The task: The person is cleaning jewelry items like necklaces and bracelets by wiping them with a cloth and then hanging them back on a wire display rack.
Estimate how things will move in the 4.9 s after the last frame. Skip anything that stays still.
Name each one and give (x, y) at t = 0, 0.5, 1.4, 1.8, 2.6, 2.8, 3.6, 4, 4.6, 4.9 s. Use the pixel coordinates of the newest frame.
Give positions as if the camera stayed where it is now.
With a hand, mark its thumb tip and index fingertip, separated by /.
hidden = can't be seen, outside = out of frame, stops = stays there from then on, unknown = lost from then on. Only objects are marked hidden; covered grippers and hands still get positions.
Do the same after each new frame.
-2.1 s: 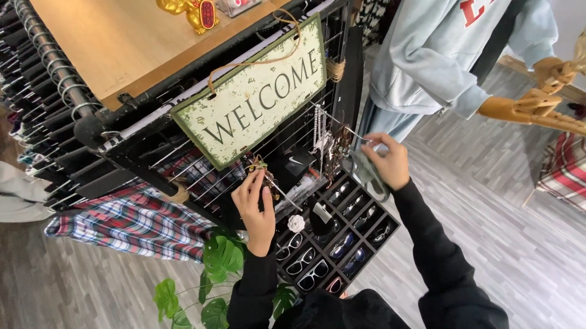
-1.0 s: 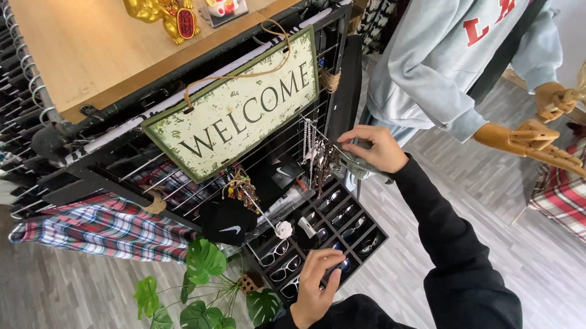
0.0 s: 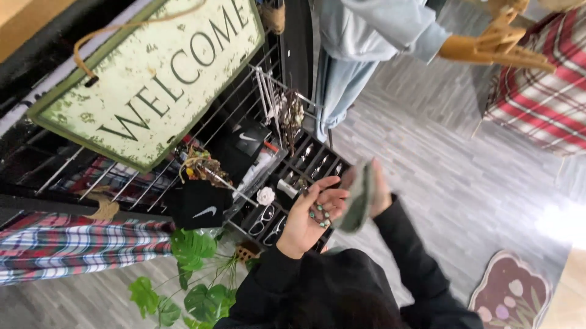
gray-green cleaning cloth: (358, 196) (342, 235) (276, 288) (258, 305) (262, 316) (269, 311) (334, 288) (348, 278) (341, 253) (345, 253)
bracelet with turquoise beads: (320, 215) (297, 260) (251, 284) (233, 299) (241, 299) (250, 301) (325, 266) (339, 247) (340, 242) (346, 244)
left hand: (317, 187)/(336, 178) (282, 245)/(307, 221) (254, 281)/(271, 257) (235, 291)/(258, 286) (234, 290)/(253, 292) (237, 288)/(255, 295) (306, 260)/(319, 264) (335, 260)/(348, 260) (314, 248)/(331, 250) (333, 249)/(348, 244)
right hand: (373, 158)/(346, 175) (336, 229)/(361, 212) (279, 282)/(279, 285) (262, 299)/(254, 300) (263, 319)/(253, 309) (267, 303)/(276, 311) (343, 253)/(337, 259) (356, 266)/(338, 264) (370, 232)/(332, 234) (339, 243)/(339, 256)

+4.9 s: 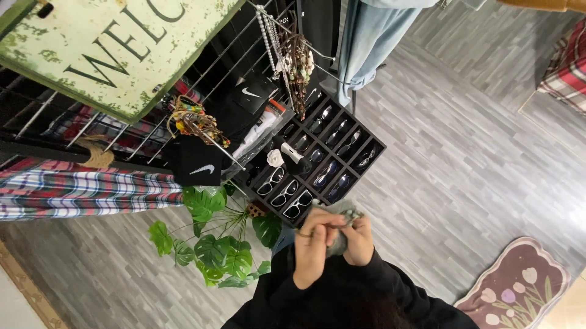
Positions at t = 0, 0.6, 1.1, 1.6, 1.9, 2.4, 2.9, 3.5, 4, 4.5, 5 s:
gray-green cleaning cloth: (341, 228) (345, 226) (349, 228) (364, 225) (372, 223) (396, 236) (397, 233) (395, 228) (371, 229) (382, 245) (383, 244)
bracelet with turquoise beads: (341, 219) (318, 213) (211, 152) (210, 147) hidden hidden hidden hidden hidden hidden hidden
cord bracelet with pale beads: hidden hidden hidden hidden hidden (298, 63) (301, 65) (373, 140) (388, 209) (375, 223) (365, 228)
left hand: (324, 225)/(341, 221) (302, 215)/(303, 207) (224, 142)/(222, 134) (197, 148)/(205, 132) (290, 179)/(299, 160) (300, 60)/(295, 51) (296, 51)/(295, 48) (381, 110)/(381, 114) (392, 219)/(380, 221) (379, 239)/(371, 241) (371, 258)/(367, 255)
right hand: (335, 217)/(333, 231) (344, 214)/(353, 222) (351, 212)/(344, 206) (368, 208)/(361, 208) (375, 205)/(368, 206) (406, 217)/(399, 220) (407, 216)/(398, 213) (422, 214)/(408, 211) (397, 205)/(371, 196) (389, 224)/(378, 234) (386, 239)/(381, 244)

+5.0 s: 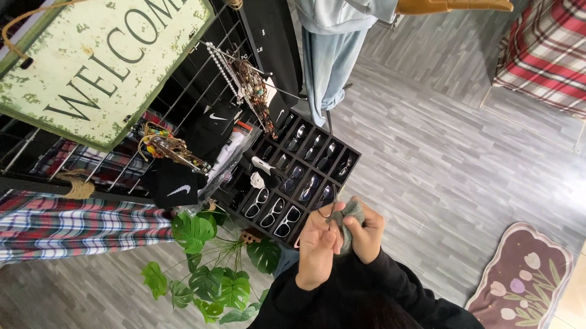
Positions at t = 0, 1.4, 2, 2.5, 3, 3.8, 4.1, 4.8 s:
gray-green cleaning cloth: (348, 224) (323, 225) (324, 247) (338, 225) (336, 228) (359, 221) (366, 217) (330, 214)
cord bracelet with pale beads: (331, 214) (324, 229) (312, 227) (253, 194) (194, 160) (200, 166) stops
thin dark cord bracelet: hidden hidden hidden hidden hidden (247, 79) (248, 83) (334, 178)
left hand: (332, 233)/(330, 233) (321, 232)/(326, 243) (285, 228)/(295, 240) (270, 205)/(271, 196) (182, 155)/(186, 148) (245, 75)/(240, 64) (240, 74)/(241, 68) (342, 162)/(338, 164)
right hand: (347, 217)/(348, 226) (337, 233)/(321, 226) (325, 229)/(320, 225) (342, 198)/(343, 211) (337, 198)/(337, 212) (368, 192)/(365, 205) (379, 186)/(379, 204) (356, 176)/(341, 176)

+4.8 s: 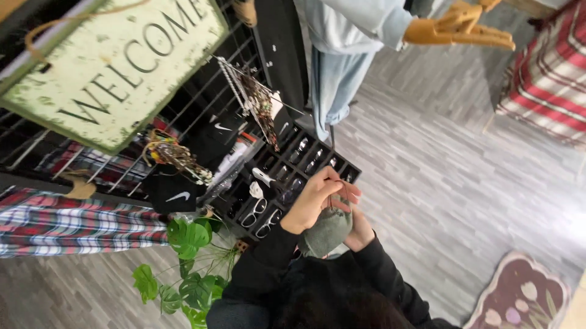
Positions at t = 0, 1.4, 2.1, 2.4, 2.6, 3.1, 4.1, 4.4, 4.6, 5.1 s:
gray-green cleaning cloth: (326, 232) (317, 258) (322, 263) (324, 260) (327, 257) (353, 252) (348, 253) (350, 257) stops
thin dark cord bracelet: (332, 198) (308, 236) (186, 171) hidden hidden hidden hidden hidden hidden hidden
left hand: (341, 183)/(337, 185) (298, 221)/(294, 224) (186, 170)/(189, 168) (168, 181)/(172, 175) (245, 200)/(244, 193) (261, 84)/(258, 86) (255, 74)/(255, 75) (251, 81)/(256, 81) (250, 88)/(254, 87) (256, 84)/(250, 82)
right hand: (355, 195)/(340, 195) (319, 233)/(318, 237) (314, 238)/(311, 247) (315, 233)/(311, 242) (321, 229)/(316, 236) (355, 222)/(346, 226) (348, 225)/(343, 232) stops

